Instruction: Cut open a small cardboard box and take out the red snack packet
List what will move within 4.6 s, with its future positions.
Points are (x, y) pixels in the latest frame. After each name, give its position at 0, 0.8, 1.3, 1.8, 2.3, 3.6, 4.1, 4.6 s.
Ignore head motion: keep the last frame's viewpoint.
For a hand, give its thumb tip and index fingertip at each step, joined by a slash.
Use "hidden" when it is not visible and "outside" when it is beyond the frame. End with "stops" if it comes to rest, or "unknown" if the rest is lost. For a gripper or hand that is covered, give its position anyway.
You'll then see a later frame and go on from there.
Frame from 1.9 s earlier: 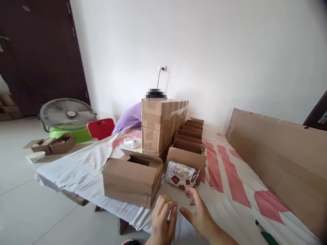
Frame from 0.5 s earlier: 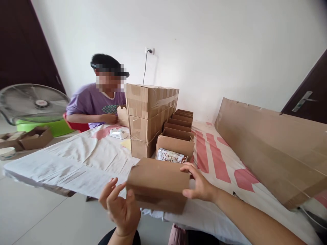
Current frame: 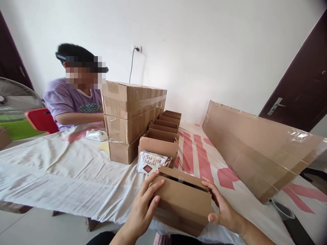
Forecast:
small cardboard box: (181, 202) (178, 198) (173, 196) (173, 198) (175, 196) (174, 198) (176, 197) (178, 190)
green utility knife: (219, 202) (226, 207) (199, 172) (184, 186) (232, 202) (214, 205) stops
left hand: (157, 194)/(164, 181) (156, 195)/(161, 184) (157, 195)/(161, 185) (157, 196)/(161, 185) (156, 194)/(161, 184) (156, 195)/(161, 183) (155, 196)/(161, 184) (159, 191)/(152, 173)
right hand: (210, 219)/(203, 183) (225, 211)/(222, 200) (205, 176)/(198, 166) (194, 190)/(182, 181) (236, 207)/(227, 194) (185, 176)/(183, 181) (208, 170)/(208, 173) (239, 231)/(236, 236)

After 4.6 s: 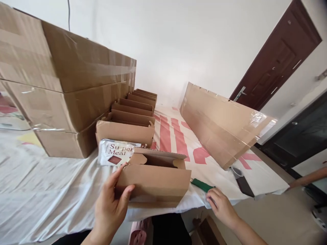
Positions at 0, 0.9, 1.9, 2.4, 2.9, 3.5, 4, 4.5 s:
small cardboard box: (154, 180) (156, 183) (165, 187) (161, 197) (160, 198) (159, 191) (160, 193) (163, 187)
red snack packet: hidden (156, 195) (156, 195) (156, 195) (156, 195) (156, 195) (148, 193) (152, 195)
left hand: (130, 184)/(118, 167) (118, 194)/(115, 189) (123, 197)/(122, 199) (121, 225)/(131, 213) unknown
right hand: (209, 197)/(207, 201) (196, 185)/(185, 175) (197, 208)/(200, 185) (199, 213)/(193, 214) (200, 210)/(195, 209) (178, 197)/(177, 192) (162, 204)/(161, 194) (167, 189)/(165, 186)

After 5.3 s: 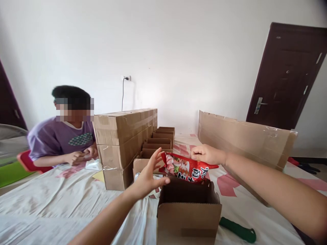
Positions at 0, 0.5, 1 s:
red snack packet: (187, 169) (177, 151) (175, 152)
left hand: (170, 179)/(163, 151) (170, 150)/(166, 151) (169, 151)/(165, 152)
right hand: (191, 158)/(195, 162) (194, 136)/(185, 149) (178, 155)/(179, 151)

